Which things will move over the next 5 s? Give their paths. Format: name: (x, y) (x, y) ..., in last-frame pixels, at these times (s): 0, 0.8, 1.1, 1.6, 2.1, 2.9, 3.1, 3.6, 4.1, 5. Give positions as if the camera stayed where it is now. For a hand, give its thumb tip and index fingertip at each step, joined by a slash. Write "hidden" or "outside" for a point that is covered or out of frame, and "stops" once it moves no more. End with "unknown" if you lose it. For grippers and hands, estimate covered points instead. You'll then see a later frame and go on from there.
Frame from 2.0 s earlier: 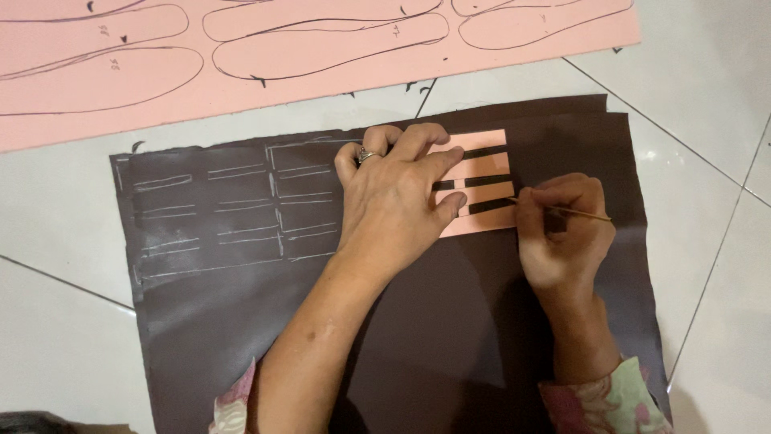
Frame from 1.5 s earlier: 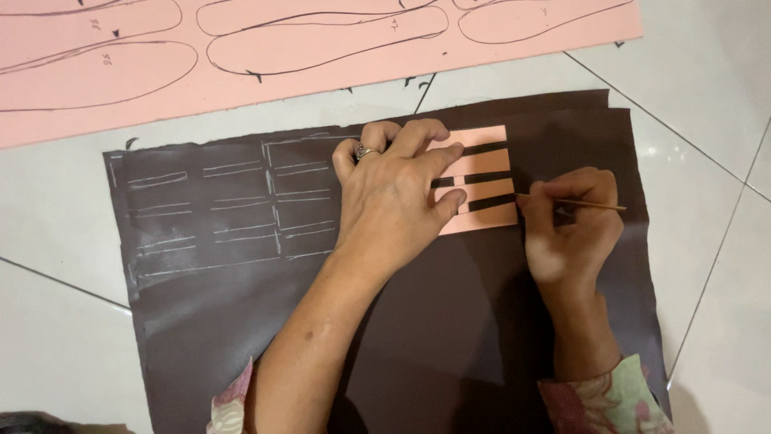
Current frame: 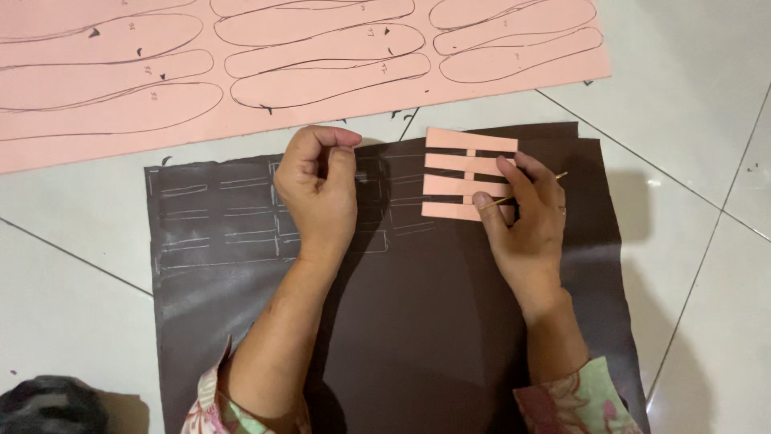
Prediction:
pink slotted template: (469, 175) (465, 184) (444, 202) (444, 198) (514, 163) (442, 199) (432, 205) stops
thin gold marking pen: (523, 192) (525, 193) (503, 197) (508, 193) (568, 188) (505, 195) (494, 198) (496, 198) (499, 197) (518, 197)
left hand: (342, 144)/(350, 142) (355, 152)/(367, 147) (362, 157)/(374, 152) (387, 164)/(390, 152) (372, 154)/(377, 145) (385, 172)/(389, 152) (370, 162)/(375, 152) (439, 241)/(421, 175) (427, 223)/(421, 171) (394, 196)/(402, 144)
right hand: (477, 198)/(500, 165) (472, 208)/(496, 169) (455, 222)/(471, 179) (459, 220)/(475, 188) (523, 188)/(553, 161) (463, 210)/(470, 177) (455, 215)/(460, 182) (454, 213)/(460, 180) (459, 210)/(463, 179) (480, 205)/(481, 180)

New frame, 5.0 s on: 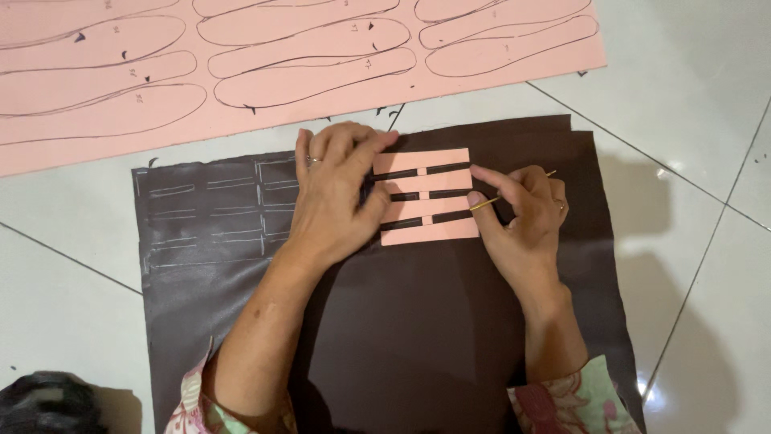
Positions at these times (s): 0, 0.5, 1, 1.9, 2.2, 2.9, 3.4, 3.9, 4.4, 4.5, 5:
thin gold marking pen: (512, 192) (511, 192) (510, 191) (510, 192) (511, 191) (540, 185) (510, 193) (492, 198) (481, 210) (479, 210) (489, 208)
left hand: (384, 192)/(390, 139) (339, 165)/(360, 139) (360, 163)/(380, 154) (419, 223)/(419, 187) (418, 225)/(421, 191) (425, 234)/(416, 207) (425, 240)/(421, 204) (425, 240)/(420, 208) stops
right hand: (473, 200)/(474, 175) (472, 200)/(473, 175) (469, 198)/(472, 174) (469, 200)/(470, 176) (473, 199)/(477, 179) (552, 169)/(515, 169) (478, 190)/(483, 181) (464, 197)/(466, 189) (454, 216)/(456, 212) (453, 214)/(453, 214) (464, 212)/(463, 210)

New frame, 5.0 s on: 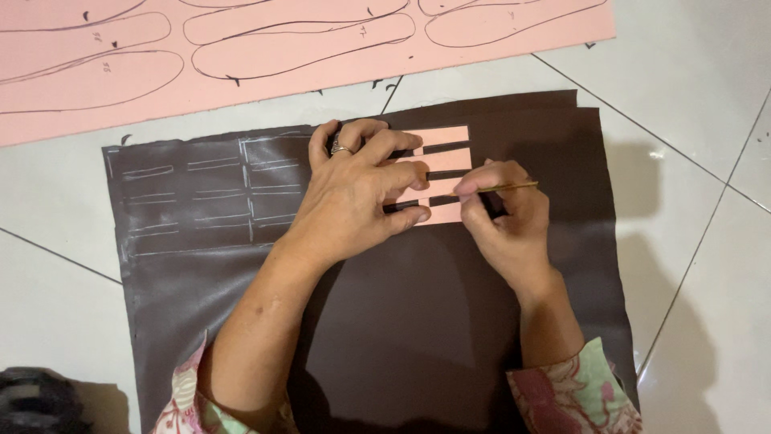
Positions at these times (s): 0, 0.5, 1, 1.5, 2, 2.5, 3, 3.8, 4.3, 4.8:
thin gold marking pen: (493, 189) (518, 178) (493, 187) (483, 192) (512, 182) (542, 174) (552, 169) (522, 167) stops
left hand: (426, 222)/(420, 193) (425, 222)/(422, 191) (422, 219)/(418, 195) (421, 220)/(417, 195) (422, 220)/(417, 195) (420, 218)/(418, 194) (420, 214)/(420, 190) (417, 212)/(442, 189) (417, 208)/(449, 164) (416, 209)/(448, 165)
right hand: (466, 194)/(466, 192) (491, 181)/(491, 178) (463, 198)/(463, 195) (455, 200)/(454, 198) (486, 187)/(484, 186) (512, 173)/(514, 167) (523, 168)/(528, 160) (495, 158)/(493, 153) (495, 160)/(494, 154) (500, 166)/(494, 162)

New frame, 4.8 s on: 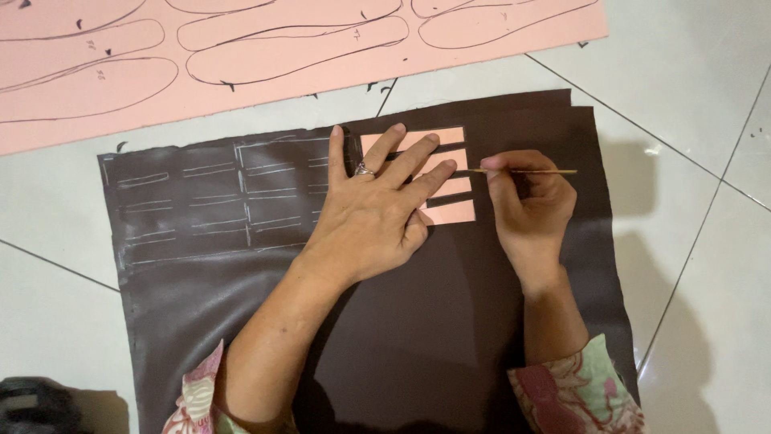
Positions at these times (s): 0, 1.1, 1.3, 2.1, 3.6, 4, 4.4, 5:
thin gold marking pen: (523, 171) (526, 175) (525, 175) (524, 176) (522, 180) (517, 187) stops
left hand: (413, 211)/(445, 167) (419, 216)/(456, 193) (419, 217)/(457, 193) (418, 218)/(457, 193) (434, 222)/(462, 209) stops
right hand: (496, 167)/(490, 164) (501, 177)/(494, 174) (499, 178)/(494, 174) (496, 177)/(492, 174) (503, 185)/(494, 181) (497, 195)/(489, 198) (501, 193)/(494, 190) (499, 196)/(490, 198)

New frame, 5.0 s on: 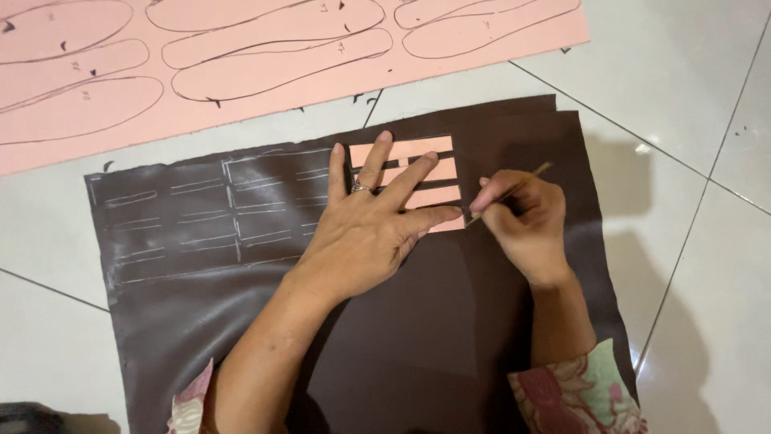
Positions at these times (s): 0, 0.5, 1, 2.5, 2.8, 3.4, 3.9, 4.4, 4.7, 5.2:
thin gold marking pen: (508, 194) (493, 185) (484, 184) (426, 233) (426, 233) (427, 234) (448, 227) (459, 218) (473, 211) (482, 206)
left hand: (421, 231)/(451, 217) (422, 226)/(425, 134) (377, 204)/(380, 160) (389, 208)/(380, 166) (388, 209)/(381, 165) (386, 227)/(384, 163) (380, 227)/(382, 166) stops
right hand: (489, 201)/(480, 203) (468, 191)/(468, 180) (458, 192)/(461, 180) (397, 238)/(392, 238) (400, 238)/(393, 238) (400, 238)/(393, 240) (420, 234)/(413, 233) (433, 228)/(425, 229) (448, 227)/(441, 225) (456, 220)/(450, 223)

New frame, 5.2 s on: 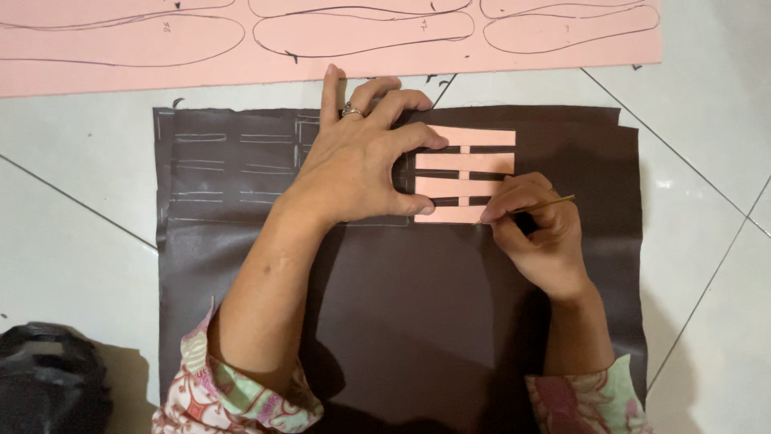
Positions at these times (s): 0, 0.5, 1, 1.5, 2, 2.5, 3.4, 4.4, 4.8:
pink slotted template: (464, 175) (464, 176) (462, 176) (460, 175) (460, 176) (460, 176) (499, 146) (571, 121) (568, 124)
thin gold marking pen: (528, 209) (533, 209) (543, 205) (549, 207) (553, 205) (552, 203) (521, 174) (515, 193) (512, 201)
left hand: (422, 216)/(437, 152) (422, 216)/(434, 152) (420, 218)/(435, 152) (416, 219)/(430, 153) (414, 218)/(429, 152) (414, 220)/(429, 152) (288, 56)/(307, 92) (290, 47)/(309, 102) (296, 48)/(311, 100)
right hand: (496, 219)/(494, 220) (507, 221)/(500, 220) (520, 221)/(511, 221) (524, 222)/(520, 223) (532, 219)/(523, 223) (530, 216)/(523, 219) (482, 195)/(497, 148) (562, 167)/(555, 145) (492, 200)/(486, 184)

